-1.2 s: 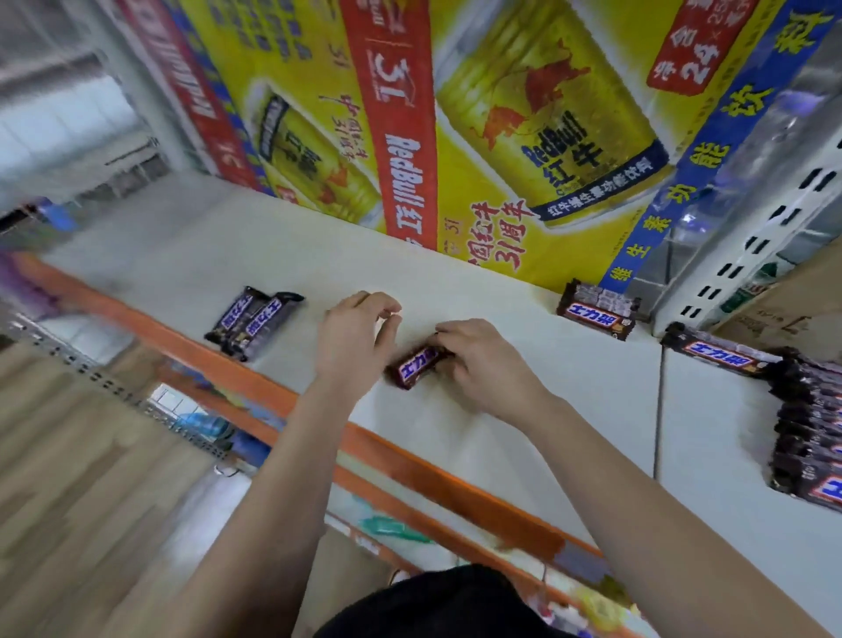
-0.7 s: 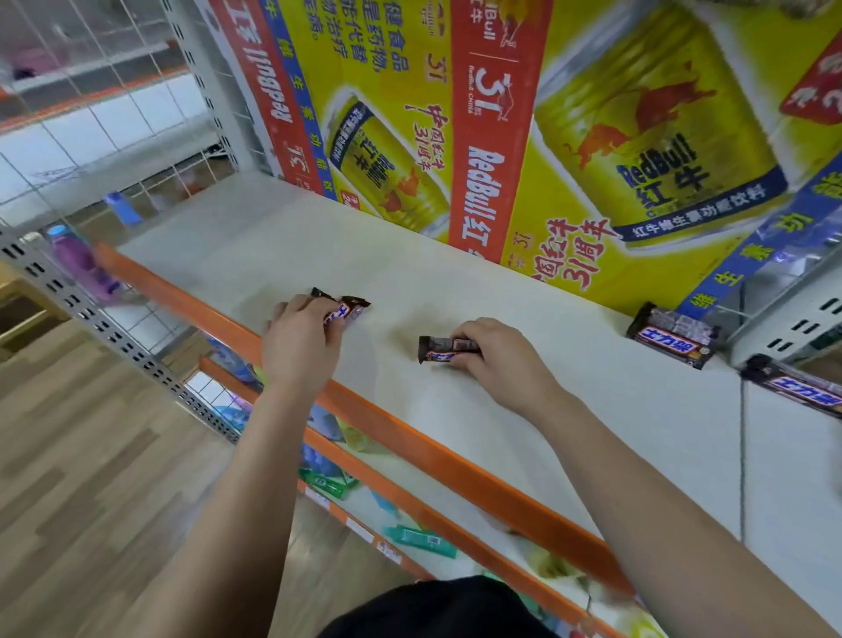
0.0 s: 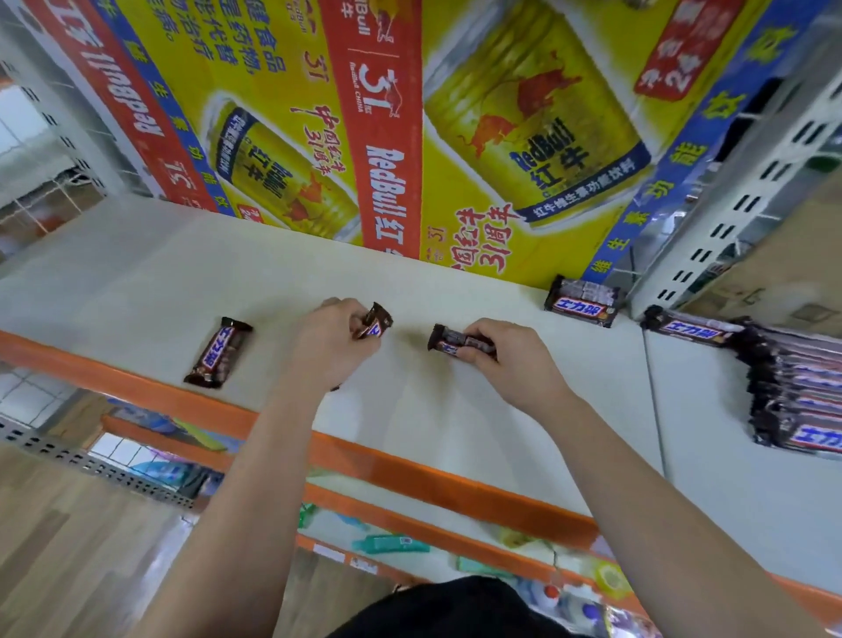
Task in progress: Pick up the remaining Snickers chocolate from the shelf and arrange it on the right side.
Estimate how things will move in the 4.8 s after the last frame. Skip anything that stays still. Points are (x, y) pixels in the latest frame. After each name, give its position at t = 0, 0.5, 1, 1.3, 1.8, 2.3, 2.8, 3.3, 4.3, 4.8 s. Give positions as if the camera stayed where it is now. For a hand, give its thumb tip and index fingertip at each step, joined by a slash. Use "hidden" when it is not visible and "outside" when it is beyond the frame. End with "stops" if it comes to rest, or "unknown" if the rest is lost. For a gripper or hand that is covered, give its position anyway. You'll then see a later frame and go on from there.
brown Snickers bar: (463, 343) (600, 338) (586, 316) (581, 314) stops
brown Snickers bar: (368, 328) (517, 324) (513, 346) (509, 349) (545, 335) (701, 341) (709, 343) (707, 339) hidden hidden
left hand: (372, 337)/(367, 327) (507, 317)/(515, 296) (493, 350)/(505, 338) (490, 354)/(498, 342) (527, 342)/(529, 330) (682, 343)/(679, 329) (691, 336)/(689, 322) (687, 326)/(678, 320) (213, 338)/(217, 330) (171, 334)/(180, 326)
right hand: (461, 349)/(462, 341) (602, 343)/(603, 328) (596, 316)/(592, 305) (592, 307)/(588, 300) (639, 324)/(634, 309) (723, 446)/(699, 436) (718, 448)/(700, 434) (719, 440)/(695, 429) (309, 340)/(298, 335) (226, 352)/(218, 329)

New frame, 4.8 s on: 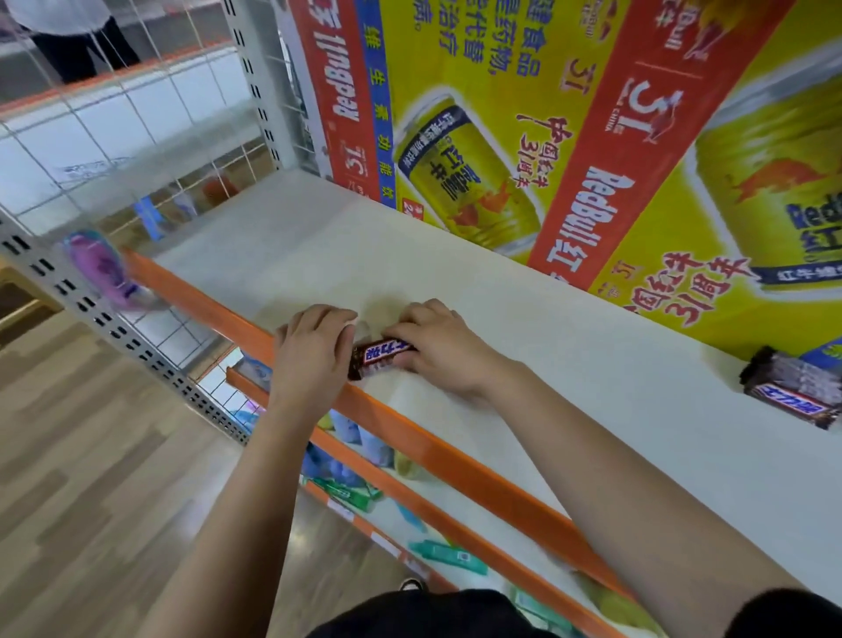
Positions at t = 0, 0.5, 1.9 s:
brown Snickers bar: (380, 354) (585, 348) outside
left hand: (346, 327)/(350, 318) (479, 336)/(475, 326) (693, 418)/(691, 405)
right hand: (393, 356)/(384, 328) (556, 360)/(570, 324) (816, 419)/(811, 406)

